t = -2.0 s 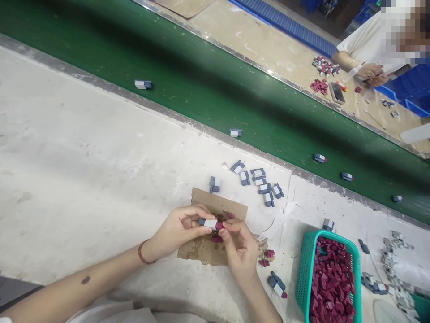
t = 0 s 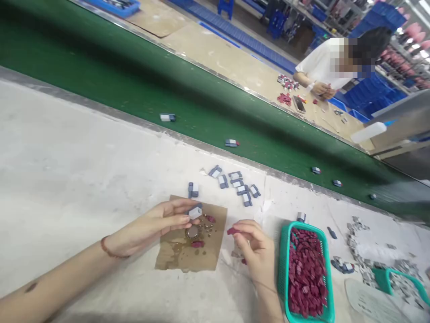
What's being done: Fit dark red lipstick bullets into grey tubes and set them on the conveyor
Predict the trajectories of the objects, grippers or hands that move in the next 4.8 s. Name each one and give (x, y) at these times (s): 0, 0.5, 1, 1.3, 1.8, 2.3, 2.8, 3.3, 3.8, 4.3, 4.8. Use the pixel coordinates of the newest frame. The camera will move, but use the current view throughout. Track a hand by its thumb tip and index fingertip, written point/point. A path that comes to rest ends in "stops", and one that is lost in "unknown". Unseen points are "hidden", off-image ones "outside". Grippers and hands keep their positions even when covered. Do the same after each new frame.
grey lipstick tube: (195, 213) (187, 216) (185, 218) (187, 234) (186, 235) (190, 232) (208, 132) (229, 137) stops
grey lipstick tube: (168, 118) (168, 118) (168, 118) (168, 118) (168, 118) (168, 118) (168, 118) (255, 153) (257, 172) (180, 205) (188, 209)
dark red lipstick bullet: (232, 231) (191, 225) (193, 223) (202, 225) (192, 227) (200, 224) (220, 132) (233, 133) stops
dark red lipstick bullet: hidden hidden hidden hidden hidden hidden hidden hidden (281, 246) (194, 226) (190, 222)
left hand: (194, 217)/(198, 203) (190, 221)/(190, 208) (188, 217)/(192, 218) (189, 220)/(186, 241) (191, 224)/(186, 245) (198, 223)/(181, 242) (206, 130)/(204, 130) (243, 152)/(240, 147) (238, 171)/(235, 165) (189, 213)/(186, 208) (190, 218)/(192, 209)
right hand: (235, 232)/(232, 230) (199, 236)/(185, 228) (202, 229)/(194, 228) (209, 229)/(206, 228) (203, 235)/(192, 230) (205, 233)/(193, 227) (276, 253)/(266, 246) (296, 243)/(292, 243) (271, 243)/(268, 239) (199, 226)/(199, 245) (194, 226)/(193, 244)

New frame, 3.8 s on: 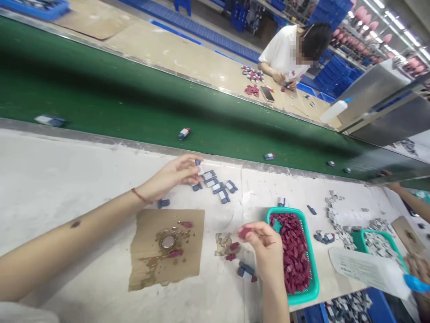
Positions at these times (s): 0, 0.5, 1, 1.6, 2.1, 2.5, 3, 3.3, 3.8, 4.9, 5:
grey lipstick tube: (198, 163) (124, 215) (140, 218) (146, 230) (154, 227) (190, 146) (204, 140) stops
grey lipstick tube: (50, 120) (50, 120) (50, 120) (50, 120) (50, 120) (50, 120) (161, 140) (143, 131) (108, 196) (142, 229) (143, 230)
dark red lipstick bullet: (245, 232) (150, 233) (147, 230) (153, 224) (165, 224) (201, 145) (209, 138) stops
dark red lipstick bullet: hidden hidden hidden hidden hidden hidden (276, 223) (252, 230) (169, 232) (158, 228) (157, 231)
left hand: (203, 167)/(202, 162) (151, 221)/(151, 216) (156, 226)/(161, 216) (161, 236)/(164, 231) (164, 233)/(171, 229) (195, 146)/(192, 146) (173, 145)/(173, 139) (167, 133)/(165, 136) (142, 201)/(149, 200) (158, 234)/(171, 228) (161, 234)/(171, 230)
right hand: (244, 231)/(242, 228) (168, 233)/(172, 251) (163, 233)/(167, 252) (170, 221)/(177, 235) (181, 222)/(175, 231) (273, 230)/(269, 227) (276, 226)/(274, 226) (256, 224)/(249, 222) (174, 227)/(174, 238) (173, 225)/(172, 234) (171, 229)/(168, 236)

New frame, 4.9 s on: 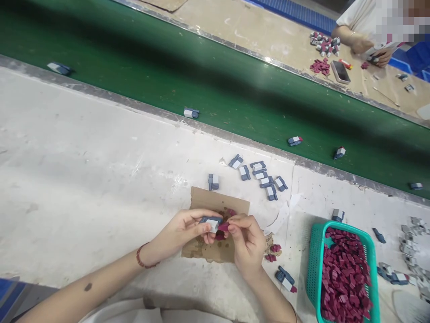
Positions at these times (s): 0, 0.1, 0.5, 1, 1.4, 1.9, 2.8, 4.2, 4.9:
grey lipstick tube: (211, 224) (212, 226) (214, 230) (214, 228) (224, 234) (223, 127) (331, 160) stops
grey lipstick tube: (191, 113) (191, 113) (191, 113) (191, 113) (191, 113) (191, 113) (227, 163) (212, 226) (212, 237)
dark red lipstick bullet: (224, 227) (222, 228) (222, 232) (220, 228) (233, 233) (233, 126) (338, 159) stops
dark red lipstick bullet: hidden hidden hidden hidden hidden hidden (248, 239) (224, 225) (224, 238)
left hand: (216, 226)/(223, 219) (218, 227)/(223, 221) (218, 225)/(225, 231) (218, 223)/(217, 236) (225, 234)/(217, 245) (215, 125)/(210, 120) (237, 156)/(228, 161) (215, 231)/(214, 222) (212, 238)/(216, 234)
right hand: (233, 224)/(228, 230) (229, 226)/(225, 231) (228, 227)/(224, 233) (225, 224)/(222, 234) (231, 224)/(228, 233) (332, 251)/(325, 247) (245, 236)/(242, 237) (230, 223)/(224, 225) (223, 240)/(219, 235)

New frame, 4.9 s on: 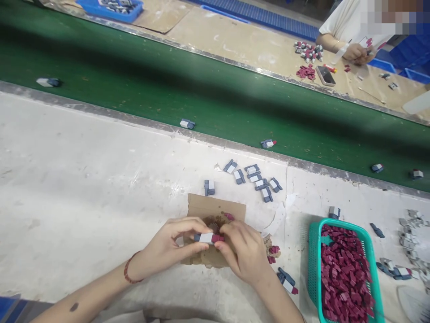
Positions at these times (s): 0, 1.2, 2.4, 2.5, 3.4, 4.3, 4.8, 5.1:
grey lipstick tube: (205, 238) (347, 159) stops
grey lipstick tube: (187, 124) (222, 138) (187, 205) (188, 204) (204, 225) (210, 239) (254, 182) (261, 137)
dark red lipstick bullet: (218, 239) (258, 130) stops
dark red lipstick bullet: hidden hidden (204, 228) (205, 227) (217, 227) (218, 239) (278, 184) (274, 138)
left hand: (208, 241)/(212, 237) (224, 141)/(220, 137) (205, 207)/(206, 200) (205, 211)/(205, 201) (212, 228)/(216, 224) (210, 239)/(218, 236) (227, 168)/(215, 162) (239, 127)/(235, 127)
right hand: (217, 241)/(215, 237) (339, 251)/(326, 242) (212, 228)/(210, 239) (211, 229)/(209, 241) (226, 222)/(225, 229) (214, 233)/(221, 240) (336, 252)/(324, 243) (334, 256)/(318, 245)

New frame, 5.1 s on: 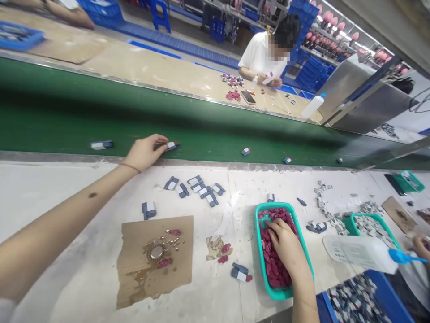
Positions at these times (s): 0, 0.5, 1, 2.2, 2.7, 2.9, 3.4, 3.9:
grey lipstick tube: (169, 145) (160, 141) stops
grey lipstick tube: (101, 144) (115, 144) (118, 205) (107, 228) (110, 228) (112, 231) (115, 233) (126, 253)
dark red lipstick bullet: (177, 144) (166, 138) stops
dark red lipstick bullet: hidden (271, 225) (176, 234) (176, 224) (144, 245) (138, 246) (154, 240) (149, 246)
left hand: (170, 141)/(169, 142) (126, 143)/(129, 143) (129, 202)/(140, 195) (120, 221)/(134, 222) (127, 234)/(136, 223) (129, 238)/(135, 227) (124, 230)/(145, 234) (143, 256)/(152, 262)
right hand: (271, 228)/(261, 224) (269, 223)/(270, 225) (175, 227)/(183, 237) (181, 220)/(175, 229) (150, 241)/(152, 252) (144, 248)/(150, 262) (159, 239)/(157, 248) (154, 235)/(161, 245)

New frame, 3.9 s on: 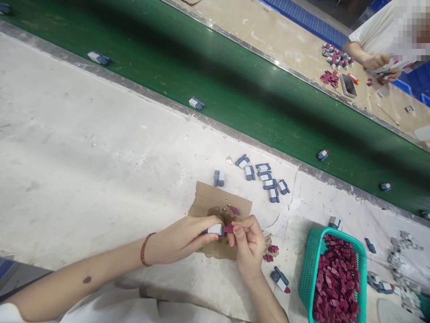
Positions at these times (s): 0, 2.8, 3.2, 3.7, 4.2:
grey lipstick tube: (214, 230) (298, 135) stops
grey lipstick tube: (196, 103) hidden (215, 201) (210, 202) (210, 204)
dark red lipstick bullet: (228, 230) (303, 133) stops
dark red lipstick bullet: hidden (264, 234) (247, 222) (216, 219) (226, 217)
right hand: (238, 224)/(234, 231) (264, 224)/(264, 227) (250, 216)/(248, 222) (219, 220)/(217, 230) (230, 214)/(227, 226)

